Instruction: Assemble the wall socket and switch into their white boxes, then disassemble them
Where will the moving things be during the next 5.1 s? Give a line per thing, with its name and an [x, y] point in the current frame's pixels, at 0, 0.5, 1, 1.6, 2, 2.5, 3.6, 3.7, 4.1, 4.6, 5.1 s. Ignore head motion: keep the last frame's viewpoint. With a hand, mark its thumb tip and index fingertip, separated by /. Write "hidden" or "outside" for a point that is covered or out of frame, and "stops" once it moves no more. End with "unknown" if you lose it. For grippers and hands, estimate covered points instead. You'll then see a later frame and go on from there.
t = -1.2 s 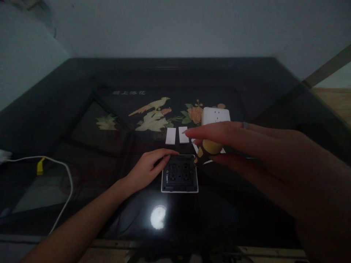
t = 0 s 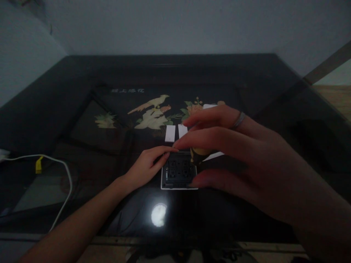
yellow and black screwdriver: [198, 154] [199, 151] [198, 150] [200, 148] [201, 147] [201, 151] [199, 150] [198, 149] [201, 152] [199, 149] [198, 146]
right hand: [188, 165]/[175, 145] [191, 156]/[180, 140] [189, 157]/[179, 136] [199, 147]/[178, 133] [192, 149]/[179, 135] [189, 149]/[177, 139] [187, 150]/[177, 132] [197, 152]/[174, 137] [186, 153]/[183, 144] [189, 152]/[176, 134] [193, 146]/[173, 128]

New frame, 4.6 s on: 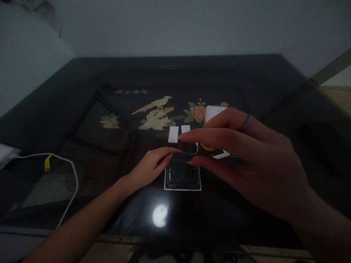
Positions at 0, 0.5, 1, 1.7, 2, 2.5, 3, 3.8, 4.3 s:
yellow and black screwdriver: [205, 150] [203, 148] [199, 150] [205, 150] [206, 143] [204, 149] [202, 150] [201, 146] [202, 155]
right hand: [194, 154]/[181, 136] [197, 148]/[178, 130] [201, 155]/[181, 130] [191, 164]/[185, 137] [206, 151]/[185, 127] [204, 153]/[182, 137] [199, 150]/[183, 134] [205, 150]/[179, 129] [201, 163]/[177, 144]

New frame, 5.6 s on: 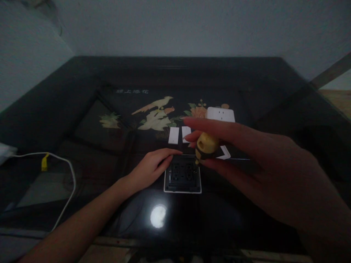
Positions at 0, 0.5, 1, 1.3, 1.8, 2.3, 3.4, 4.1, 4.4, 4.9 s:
yellow and black screwdriver: [203, 148] [205, 152] [204, 153] [199, 150] [203, 148] [198, 140] [128, 145] [141, 151] stops
left hand: [172, 157]/[181, 156] [171, 157]/[181, 155] [171, 157]/[181, 155] [171, 156]/[181, 155] [172, 158]/[181, 155] [169, 153]/[175, 154] [110, 137]/[116, 124] [123, 151]/[132, 135] [122, 151]/[129, 133] [127, 156]/[127, 135]
right hand: [206, 153]/[181, 124] [206, 158]/[179, 134] [203, 159]/[180, 141] [195, 152]/[173, 131] [198, 153]/[183, 130] [195, 151]/[190, 101] [198, 193]/[196, 161] [197, 195]/[191, 167] stops

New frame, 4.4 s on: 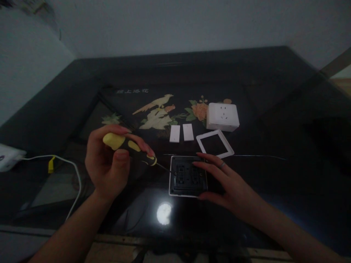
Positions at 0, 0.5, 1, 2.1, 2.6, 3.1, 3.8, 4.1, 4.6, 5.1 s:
yellow and black screwdriver: [139, 150] [139, 153] [150, 160] [166, 139] [167, 138] [164, 141] [172, 145] [164, 142] [158, 142] [157, 141]
left hand: [120, 152]/[126, 133] [125, 156]/[124, 135] [169, 161]/[164, 153] [178, 146]/[190, 127] [175, 144]/[187, 123] [172, 149]/[186, 124] [159, 147]/[189, 124] [168, 144]/[180, 127] [168, 143]/[176, 129] [165, 141]/[172, 128]
right hand: [199, 192]/[193, 165] [199, 192]/[193, 166] [197, 195]/[187, 162] [196, 181]/[189, 152] [195, 188]/[186, 153] [193, 187]/[187, 153] [193, 187]/[188, 155] stops

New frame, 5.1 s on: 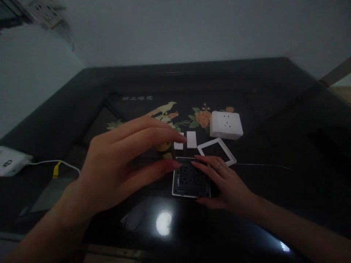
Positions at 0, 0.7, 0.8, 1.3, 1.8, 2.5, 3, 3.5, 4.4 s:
yellow and black screwdriver: [166, 152] [170, 156] [171, 156] [174, 148] [173, 153] [170, 144] [169, 148] [174, 148] [171, 157]
left hand: [174, 152]/[180, 139] [164, 163]/[194, 117] [163, 162]/[192, 131] [167, 155]/[189, 124] [166, 155]/[190, 131] [171, 147]/[180, 126] [180, 158]/[184, 135] [179, 162]/[187, 134] [175, 162]/[192, 142]

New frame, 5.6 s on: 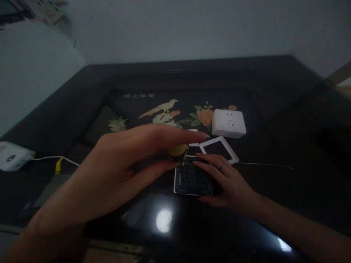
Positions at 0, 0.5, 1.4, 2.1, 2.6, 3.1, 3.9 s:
yellow and black screwdriver: [178, 155] [176, 153] [179, 163] [173, 158] [170, 161] [163, 152] [160, 162]
left hand: [175, 159]/[198, 137] [168, 159]/[196, 122] [174, 167]/[201, 148] [183, 168]/[194, 144] [189, 178]/[199, 146] [174, 158]/[180, 140] [164, 171]/[181, 148]
right hand: [199, 194]/[193, 163] [199, 195]/[194, 164] [198, 196]/[194, 164] [198, 197]/[194, 164] [198, 196]/[193, 164] [198, 196]/[193, 165] [198, 205]/[191, 165]

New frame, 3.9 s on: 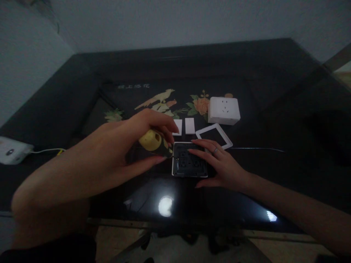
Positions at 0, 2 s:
yellow and black screwdriver: [157, 143] [137, 123]
left hand: [161, 152]/[176, 129] [154, 130]/[137, 98]
right hand: [194, 186]/[188, 150] [199, 167]/[193, 153]

